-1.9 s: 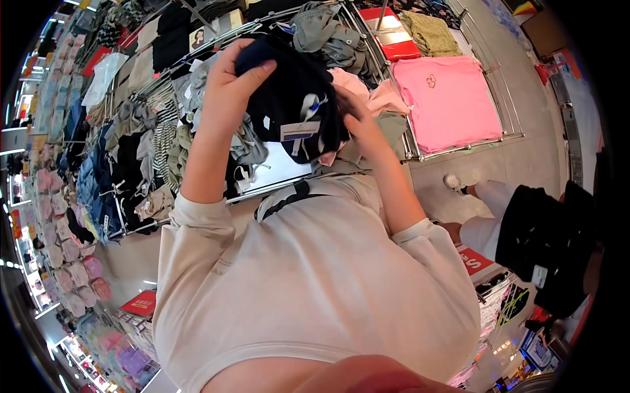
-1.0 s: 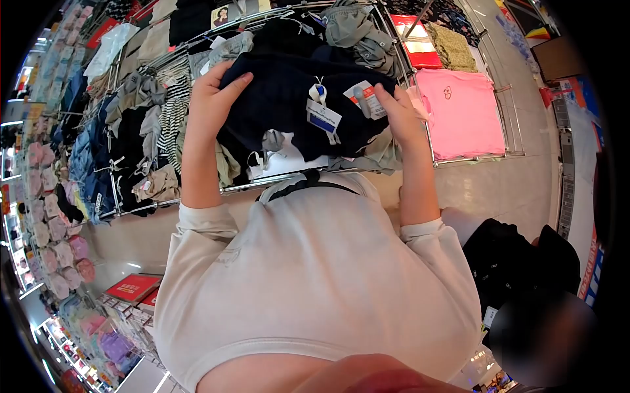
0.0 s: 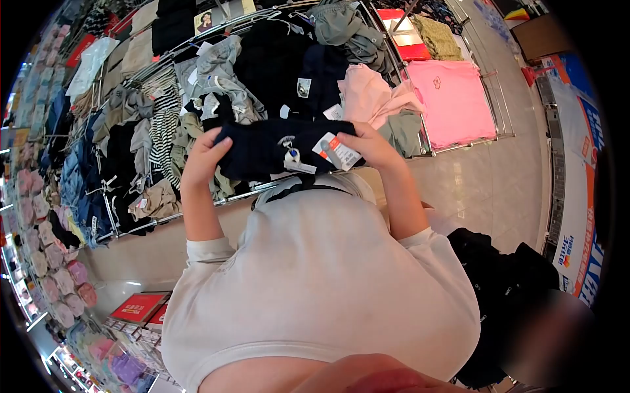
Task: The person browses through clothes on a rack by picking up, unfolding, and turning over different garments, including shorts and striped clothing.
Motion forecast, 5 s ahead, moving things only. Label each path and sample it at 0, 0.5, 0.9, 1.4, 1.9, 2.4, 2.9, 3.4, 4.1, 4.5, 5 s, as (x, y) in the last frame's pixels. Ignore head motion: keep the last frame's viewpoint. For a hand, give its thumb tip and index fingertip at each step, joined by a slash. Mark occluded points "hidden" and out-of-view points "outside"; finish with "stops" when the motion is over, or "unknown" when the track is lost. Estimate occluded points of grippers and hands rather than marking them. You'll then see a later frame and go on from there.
navy drawstring shorts with tags: (285, 147) (291, 162) (294, 163) (296, 133) (298, 111) (302, 111) (310, 111) (304, 130) (296, 150) (302, 146) (305, 121)
left hand: (229, 138)/(237, 132) (250, 164)/(263, 151) (267, 183)/(272, 173) (269, 126)/(274, 122) (301, 129)/(287, 101) (306, 139)/(289, 105) (316, 153)/(298, 109) (286, 129)/(274, 105) (286, 158)/(276, 146) (294, 145)/(283, 103) (322, 160)/(304, 123)
right hand: (337, 136)/(328, 135) (332, 163)/(323, 148) (327, 159)/(322, 155) (329, 120)/(325, 115) (305, 124)/(309, 97) (297, 140)/(313, 98) (308, 128)/(316, 102) (311, 130)/(313, 115) (302, 151)/(302, 132) (307, 161)/(305, 143) (303, 148)/(309, 125)

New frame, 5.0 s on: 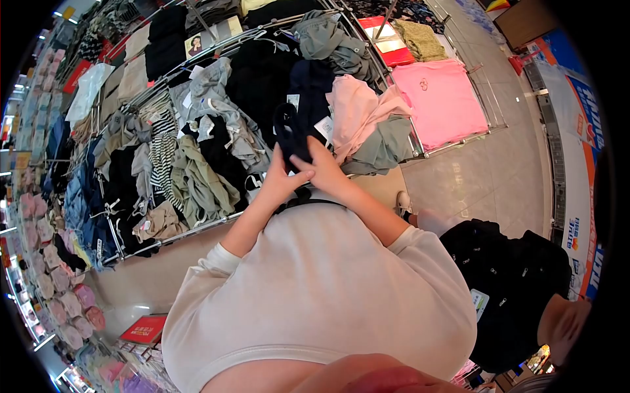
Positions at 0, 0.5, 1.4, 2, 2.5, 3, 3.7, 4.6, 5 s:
navy drawstring shorts with tags: (292, 136) (271, 149) (252, 158) (262, 158) (267, 157) (273, 155) (284, 150) (279, 163) (230, 203)
navy garment with white drawstring: (312, 90) (312, 90) (312, 90) (308, 92) (310, 113) (314, 85) stops
left hand: (311, 171)/(293, 137) (270, 156)/(266, 146) (256, 166)/(244, 155) (266, 167)/(256, 157) unknown
right hand: (293, 161)/(297, 139) (297, 155)/(289, 153) (307, 139)/(312, 111) (317, 132)/(312, 119) (302, 158)/(293, 146) (307, 81)/(317, 66) (301, 147)/(299, 129) (284, 181)/(279, 163) (232, 215)/(229, 198)

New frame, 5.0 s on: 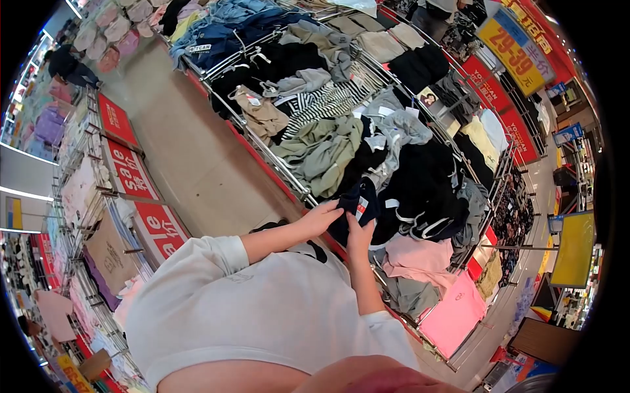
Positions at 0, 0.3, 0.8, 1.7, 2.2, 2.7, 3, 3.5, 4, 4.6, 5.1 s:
navy drawstring shorts with tags: (356, 206) (321, 193) (345, 189) (380, 210) (376, 196) stops
olive green garment: (320, 152) (320, 152) (320, 152) (320, 152) (320, 152) (320, 152) (320, 152) (323, 117) (332, 113) (282, 41) (282, 41)
black and white striped garment: (315, 108) (315, 108) (315, 108) (315, 108) (315, 108) (315, 108) (315, 108) (322, 115) (337, 135) (326, 129) (322, 121)
left hand: (345, 209)/(353, 208) (308, 193)/(316, 193) (313, 190)/(320, 184) (345, 206)/(349, 203) (340, 190)/(343, 189) (307, 141)/(312, 149) (285, 112)/(291, 117) (262, 64)/(262, 54) (258, 73)/(263, 58) (259, 75)/(262, 61) (266, 91)/(272, 79)
right hand: (350, 213)/(360, 204) (318, 199)/(330, 188) (351, 190)/(360, 184) (346, 209)/(366, 195) (358, 173)/(362, 167) (310, 127)/(314, 118) (295, 115)/(300, 106) (296, 142)/(305, 128) (324, 168)/(334, 159) (311, 150)/(318, 148) (325, 124)/(339, 117)

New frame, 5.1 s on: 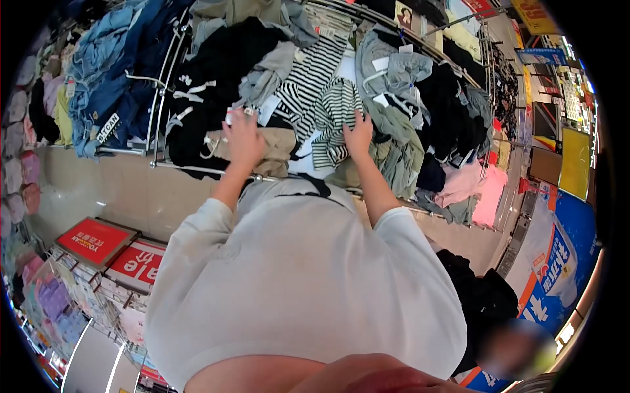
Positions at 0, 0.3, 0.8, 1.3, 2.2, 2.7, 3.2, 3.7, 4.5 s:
black and white striped garment: (337, 120) (332, 122) (336, 129) (382, 121) (386, 128) stops
black and white striped garment: (305, 86) (305, 86) (305, 86) (305, 86) (300, 98) (292, 106) (292, 107) (289, 117) (305, 133)
beige shorts with tag: (264, 147) (244, 147) (223, 151) stops
left hand: (257, 133)/(253, 113) (290, 152)/(294, 136) (253, 153)/(251, 153) (258, 147)/(256, 145) (267, 117)/(268, 116) (248, 148)/(245, 143) (241, 139)/(240, 139) (303, 166)/(303, 163) (288, 139)/(296, 146)
right hand: (346, 125)/(357, 109) (331, 140)/(352, 119) (350, 147)/(354, 138) (429, 130)/(431, 119) (385, 162)/(389, 158) (382, 160)/(387, 156) (366, 151)/(381, 138) (300, 121)/(291, 133) (323, 155)/(323, 155)

